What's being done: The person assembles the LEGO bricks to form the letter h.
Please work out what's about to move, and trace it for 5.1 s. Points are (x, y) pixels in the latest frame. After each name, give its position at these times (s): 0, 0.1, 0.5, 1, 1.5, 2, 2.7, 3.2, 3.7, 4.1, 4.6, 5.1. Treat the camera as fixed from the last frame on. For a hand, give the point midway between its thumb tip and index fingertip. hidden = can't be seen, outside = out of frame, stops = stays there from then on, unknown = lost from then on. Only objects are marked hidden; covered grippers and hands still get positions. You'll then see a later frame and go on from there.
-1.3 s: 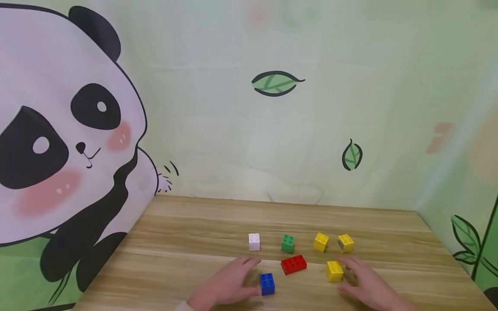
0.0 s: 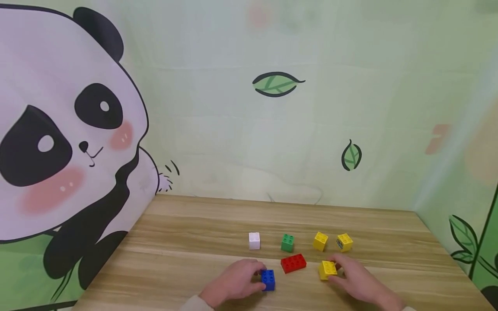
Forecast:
yellow square brick: (328, 270) (326, 270) (317, 267) (303, 266) (290, 265) (280, 266) (274, 268) stops
right hand: (316, 260) (313, 260) (305, 257) (294, 256) (282, 254) (272, 256) (267, 258) stops

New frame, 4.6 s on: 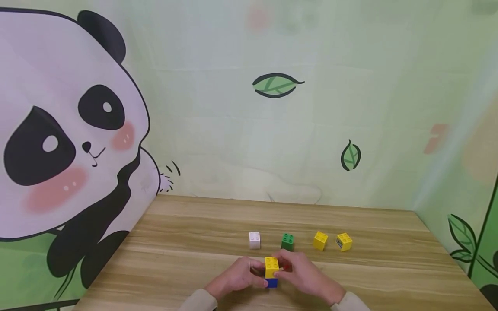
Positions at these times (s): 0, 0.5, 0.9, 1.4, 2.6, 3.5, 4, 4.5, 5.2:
blue square brick: (272, 282) (272, 282) (272, 282) (272, 283) (272, 283) (272, 283) (273, 284) (272, 283) (236, 268)
yellow square brick: (272, 267) (272, 266) (272, 267) (272, 267) (272, 267) (272, 267) (272, 268) (271, 267) (234, 253)
left hand: (266, 269) (267, 269) (266, 268) (266, 269) (266, 269) (266, 269) (266, 269) (266, 268) (234, 254)
right hand: (267, 256) (266, 257) (266, 257) (266, 258) (267, 259) (267, 260) (267, 259) (271, 257) (305, 249)

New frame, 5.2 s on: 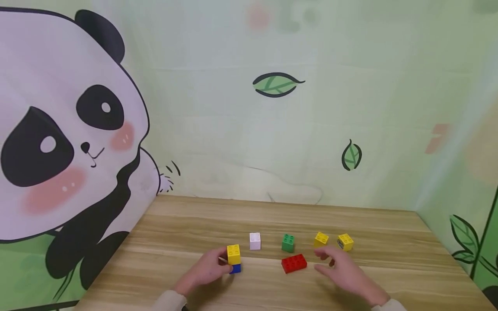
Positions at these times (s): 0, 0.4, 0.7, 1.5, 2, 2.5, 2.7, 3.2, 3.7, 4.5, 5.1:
blue square brick: (236, 269) (220, 261) stops
yellow square brick: (233, 254) (218, 247) stops
white square brick: (255, 241) (255, 241) (255, 241) (255, 241) (255, 241) (255, 241) (256, 240) (256, 241) (258, 245) (259, 255) (259, 257)
yellow square brick with picture: (345, 242) (345, 242) (345, 242) (345, 242) (345, 242) (345, 242) (345, 242) (346, 243) (345, 246) (345, 250) (336, 253)
left hand: (234, 255) (220, 246) (218, 245) (235, 223) (252, 228) (257, 231) (258, 231) (258, 231) (258, 236) (258, 250) (259, 252)
right hand: (305, 250) (320, 246) (324, 245) (332, 236) (334, 233) (334, 233) (333, 233) (333, 233) (334, 236) (334, 241) (324, 243)

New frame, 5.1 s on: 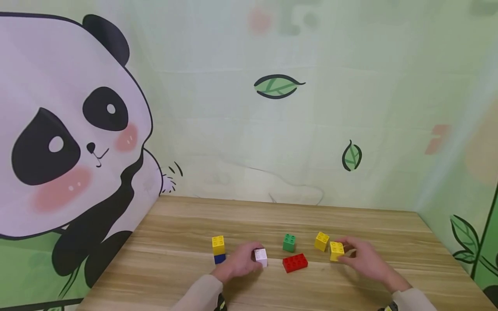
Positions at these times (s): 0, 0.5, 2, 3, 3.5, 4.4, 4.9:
yellow square brick with picture: (336, 251) (322, 252) (282, 245) (271, 243) (269, 243) stops
right hand: (325, 242) (313, 244) (276, 236) (267, 234) (264, 235) stops

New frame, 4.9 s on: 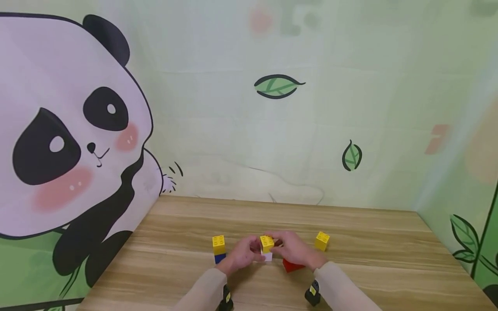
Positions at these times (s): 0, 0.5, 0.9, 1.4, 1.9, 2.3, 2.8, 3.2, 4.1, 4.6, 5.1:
left hand: (261, 244) (262, 244) (262, 244) (262, 244) (262, 245) (262, 244) (262, 244) (262, 244) (261, 241) (256, 236) (250, 231)
right hand: (261, 236) (262, 234) (261, 234) (262, 235) (262, 236) (262, 236) (261, 236) (261, 236) (263, 234) (267, 231) (285, 237)

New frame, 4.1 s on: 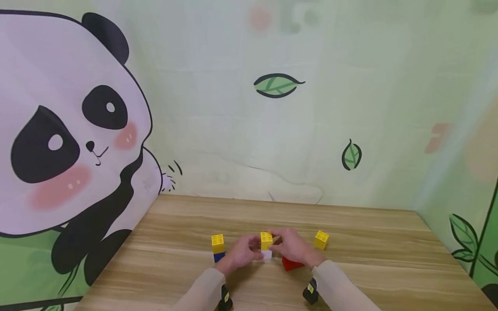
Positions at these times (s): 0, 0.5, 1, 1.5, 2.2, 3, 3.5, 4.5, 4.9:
blue square brick: (219, 257) (219, 257) (219, 257) (219, 257) (219, 257) (220, 257) (224, 261) (238, 267) (241, 269)
yellow square brick: (218, 244) (218, 244) (218, 244) (218, 244) (218, 244) (218, 243) (223, 246) (237, 253) (240, 255)
left hand: (260, 240) (255, 235) (250, 230) (237, 229) (223, 230) (221, 236) (225, 239) (238, 246) (240, 248)
right hand: (262, 233) (266, 230) (284, 236) (297, 243) (297, 251) (287, 253) stops

